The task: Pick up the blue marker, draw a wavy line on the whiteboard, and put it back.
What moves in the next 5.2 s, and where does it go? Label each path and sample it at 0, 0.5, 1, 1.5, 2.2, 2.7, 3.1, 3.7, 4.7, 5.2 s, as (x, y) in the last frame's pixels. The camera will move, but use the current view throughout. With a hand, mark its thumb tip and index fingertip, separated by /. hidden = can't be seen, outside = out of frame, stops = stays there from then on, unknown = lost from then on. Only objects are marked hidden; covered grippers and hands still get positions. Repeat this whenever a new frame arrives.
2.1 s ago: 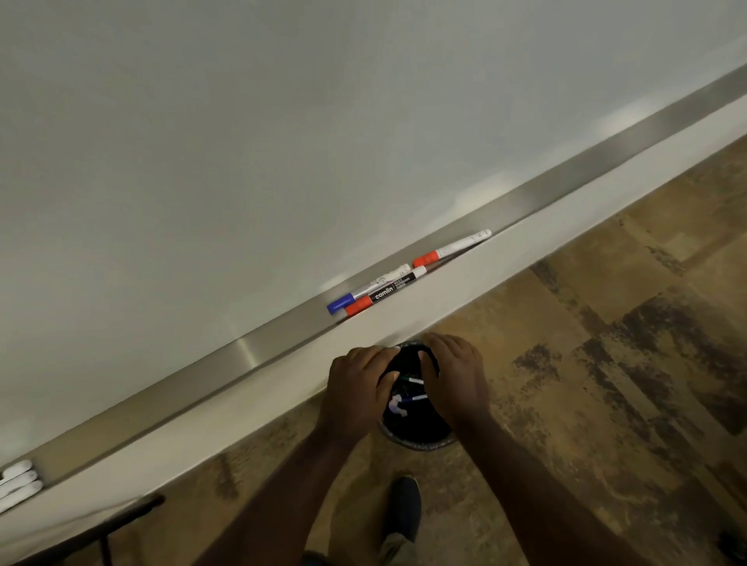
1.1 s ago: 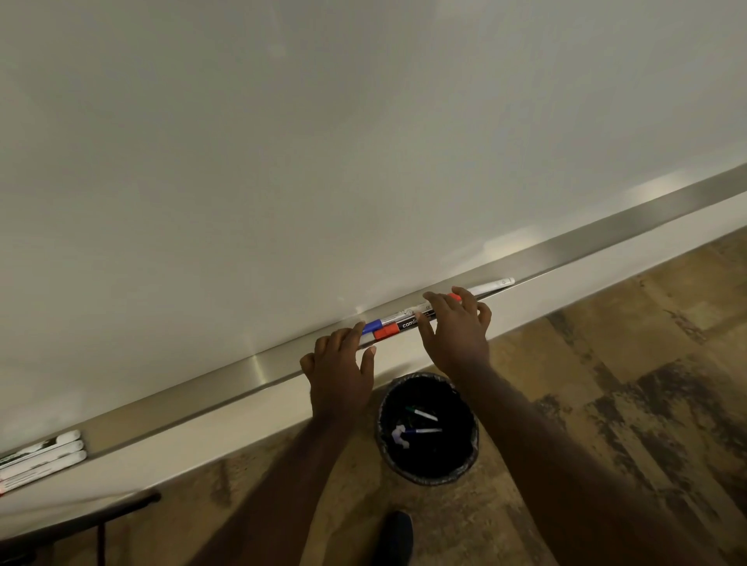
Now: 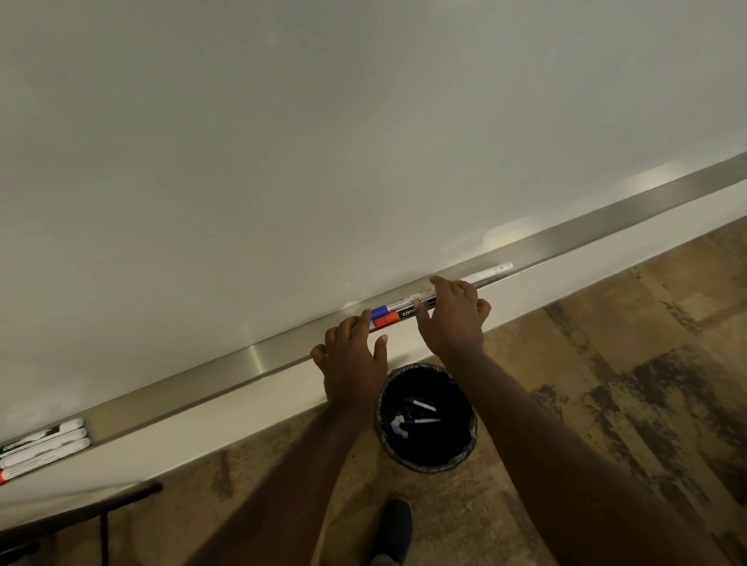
blue whiteboard marker: (402, 303) (395, 304) (392, 306) (375, 306) (43, 394) outside outside hidden hidden hidden
blue marker cap: (378, 312) (372, 311) (368, 313) (348, 315) outside hidden hidden hidden hidden hidden
left hand: (382, 334)/(361, 309) (360, 321)/(354, 303) (358, 317)/(357, 307) (337, 319)/(338, 310) outside/(27, 325) outside unknown
right hand: (419, 299)/(433, 278) (431, 299)/(421, 292) (414, 292)/(403, 294) (411, 302)/(388, 295) (116, 372)/(113, 370) outside outside unknown

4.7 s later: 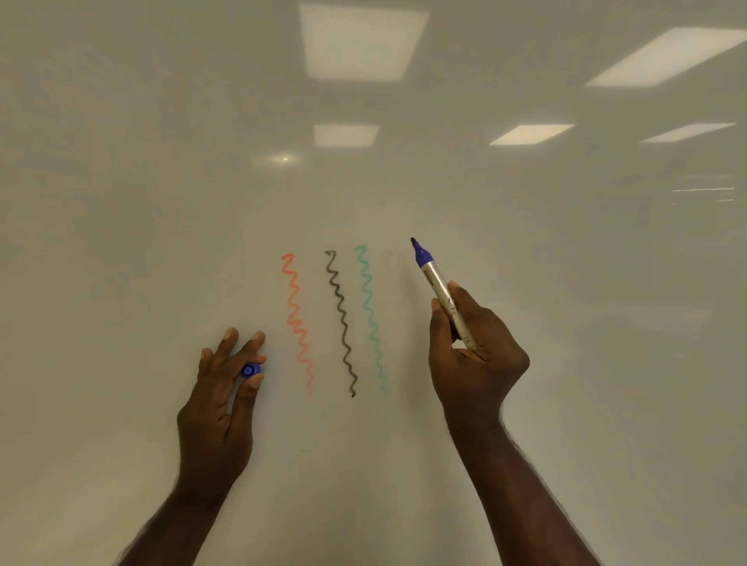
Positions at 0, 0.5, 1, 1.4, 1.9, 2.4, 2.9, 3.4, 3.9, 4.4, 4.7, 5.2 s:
blue whiteboard marker: (442, 294) (461, 278) (446, 305) (442, 297) (441, 309) (444, 341) (448, 380) (458, 415) (463, 449) (412, 555) outside outside
blue marker cap: (251, 370) (250, 372) (250, 373) (251, 373) (252, 373) (253, 375) (254, 374) (254, 376) (255, 376) (240, 530) outside outside
left hand: (255, 373)/(255, 338) (256, 374)/(254, 340) (255, 374)/(253, 342) (256, 375)/(251, 341) (255, 374)/(251, 343) (254, 375)/(252, 346) (255, 374)/(253, 350) (254, 375)/(250, 351) (255, 377)/(250, 351) (239, 530)/(243, 512) outside outside
right hand: (445, 302)/(459, 282) (461, 299)/(461, 274) (437, 298)/(444, 275) (433, 292)/(444, 276) (432, 304)/(444, 288) (440, 336)/(445, 322) (441, 373)/(449, 358) (446, 410)/(456, 394) (454, 440)/(461, 425) (407, 555)/(396, 539) outside outside

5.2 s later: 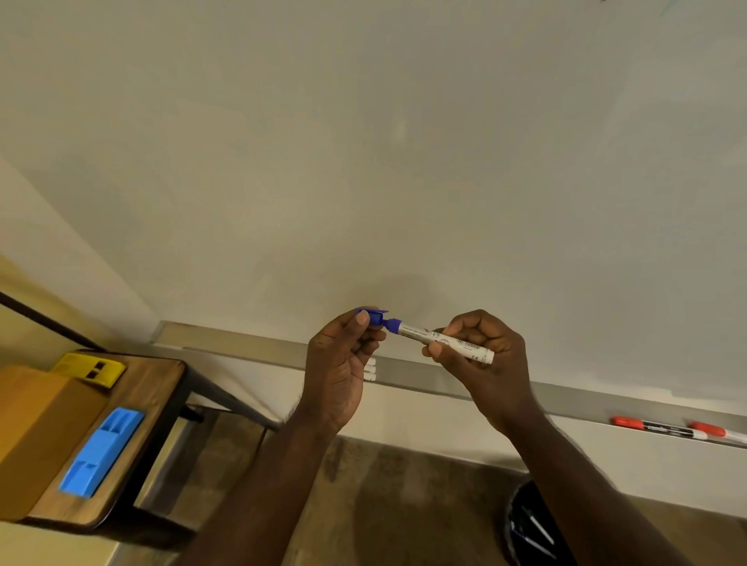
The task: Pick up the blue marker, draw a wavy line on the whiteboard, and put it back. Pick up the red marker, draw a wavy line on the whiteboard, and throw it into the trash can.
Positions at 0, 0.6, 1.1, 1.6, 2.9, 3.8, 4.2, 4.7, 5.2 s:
blue whiteboard marker: (435, 340) (410, 395) (408, 380) (411, 379) (427, 387) stops
red marker with black label: (661, 428) (661, 428) (661, 428) (661, 428) (661, 428) (651, 428) (647, 428) (627, 403) (507, 377)
blue marker cap: (372, 317) (382, 397) (386, 377) (392, 377) hidden (388, 380) stops
red marker cap: (628, 422) (628, 422) (628, 422) (628, 422) (628, 422) (628, 423) (628, 422) (607, 388) (497, 357)
left hand: (364, 319)/(379, 312) (376, 397)/(383, 394) (381, 375)/(384, 369) (386, 369)/(388, 365) (436, 409)/(438, 387) (635, 427)/(623, 410) (642, 427)/(629, 415) (626, 390)/(620, 385) (492, 345)/(504, 335)
right hand: (431, 344)/(443, 336) (414, 397)/(411, 388) (417, 383)/(414, 377) (425, 381)/(419, 375) (494, 418)/(498, 399) (674, 433)/(667, 417) (659, 432)/(651, 422) (631, 409)/(626, 409) (506, 375)/(493, 394)

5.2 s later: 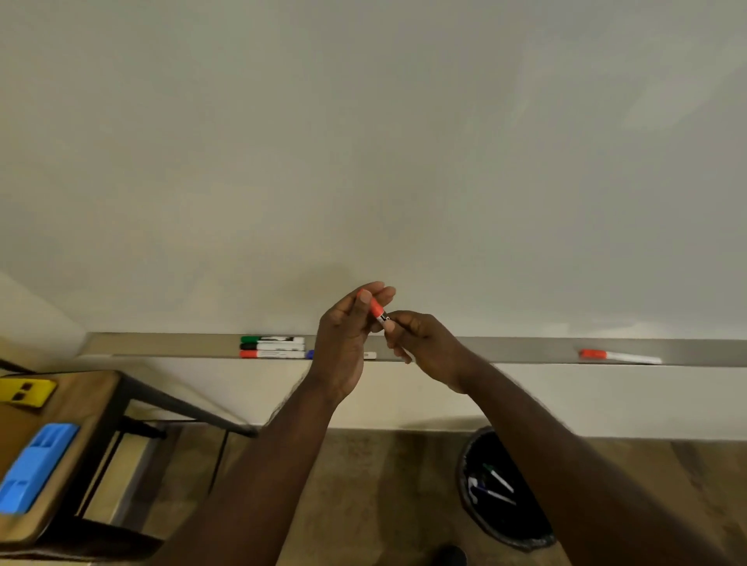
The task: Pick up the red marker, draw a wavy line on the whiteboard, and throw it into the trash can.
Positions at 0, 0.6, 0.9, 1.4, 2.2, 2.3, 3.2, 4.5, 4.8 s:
red marker with black label: (389, 324) (320, 331) (360, 292) outside outside outside outside (379, 241) (346, 285)
red marker cap: (375, 307) (208, 252) (207, 202) outside outside outside outside (263, 213) (284, 273)
left hand: (361, 295)/(377, 286) (205, 240)/(214, 237) (203, 186)/(221, 184) outside outside outside outside (257, 205)/(274, 198) (278, 274)/(286, 266)
right hand: (382, 321)/(375, 340) (329, 323)/(317, 342) (365, 280)/(343, 277) outside outside outside outside (373, 242)/(372, 223) (344, 287)/(346, 282)

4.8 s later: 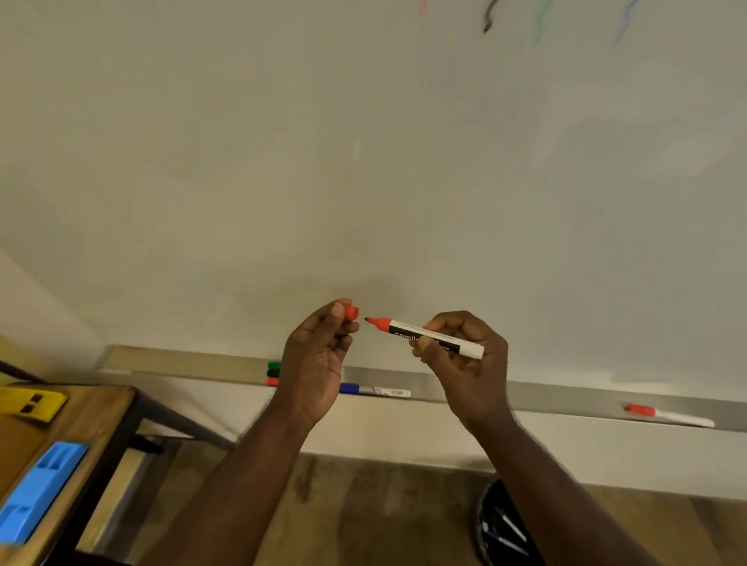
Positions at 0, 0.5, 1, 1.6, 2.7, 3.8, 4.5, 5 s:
red marker with black label: (426, 336) (409, 349) (417, 380) (484, 455) (514, 528) stops
red marker with white barrel: (670, 415) (670, 415) (670, 415) (670, 415) (670, 415) (670, 415) (651, 412) (633, 404)
red marker cap: (349, 313) (365, 339) (388, 371) (461, 439) (502, 515) stops
red marker cap: (641, 410) (641, 410) (641, 410) (641, 410) (641, 410) (641, 410) (622, 405) (596, 391)
left hand: (340, 312)/(349, 304) (353, 337)/(362, 331) (392, 368)/(400, 362) (510, 439)/(512, 434) (569, 503)/(572, 490) (653, 432)/(636, 404) (637, 417)/(630, 393) (595, 391)/(599, 378)
right hand: (421, 337)/(422, 331) (407, 356)/(408, 345) (433, 386)/(429, 373) (535, 459)/(531, 449) (600, 539)/(606, 518) (691, 417)/(710, 413) (672, 413)/(695, 405) (649, 415)/(660, 407)

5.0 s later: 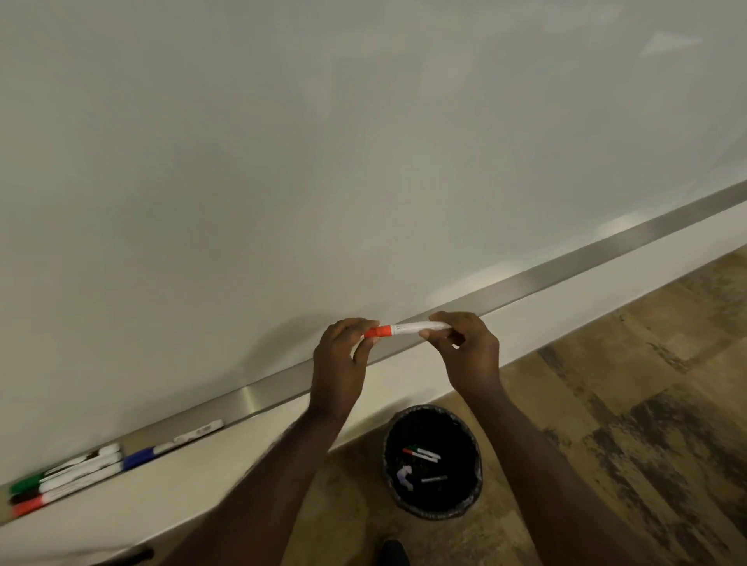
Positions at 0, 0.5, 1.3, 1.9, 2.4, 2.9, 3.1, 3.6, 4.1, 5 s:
red marker with white barrel: (407, 329) (171, 358) (22, 404) outside hidden hidden hidden outside outside (154, 209)
red marker cap: (378, 331) (139, 321) outside outside hidden hidden hidden hidden hidden outside
left hand: (369, 335)/(369, 321) (91, 324)/(131, 314) unknown
right hand: (421, 334)/(427, 321) (172, 377)/(167, 376) outside unknown

